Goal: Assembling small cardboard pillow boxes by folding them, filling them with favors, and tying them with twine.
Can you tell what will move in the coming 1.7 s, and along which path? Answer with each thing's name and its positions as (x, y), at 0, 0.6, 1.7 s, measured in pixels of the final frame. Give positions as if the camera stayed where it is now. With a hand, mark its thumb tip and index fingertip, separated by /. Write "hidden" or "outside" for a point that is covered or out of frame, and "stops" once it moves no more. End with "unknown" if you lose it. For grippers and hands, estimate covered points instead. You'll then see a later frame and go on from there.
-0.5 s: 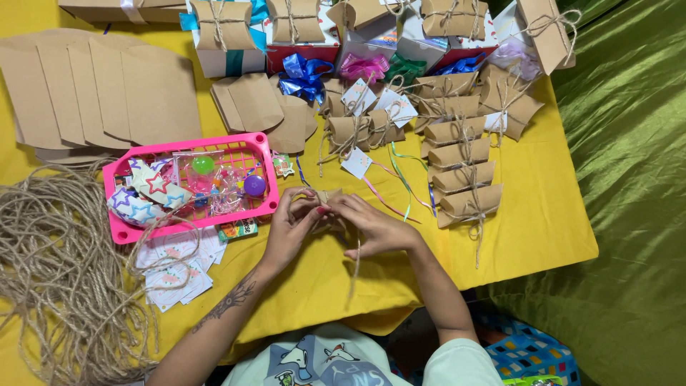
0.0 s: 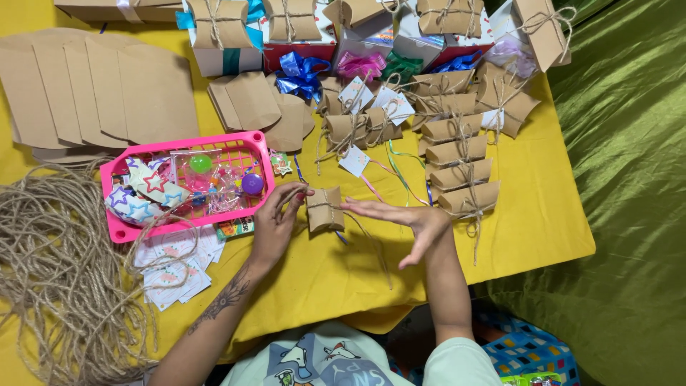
piece of jute twine: (341, 210) (335, 207) (322, 222)
left hand: (303, 198)/(305, 187) (323, 213)/(324, 203) (326, 216)/(327, 202)
right hand: (390, 268)/(345, 208) (344, 206)/(338, 201) (331, 207)/(326, 202)

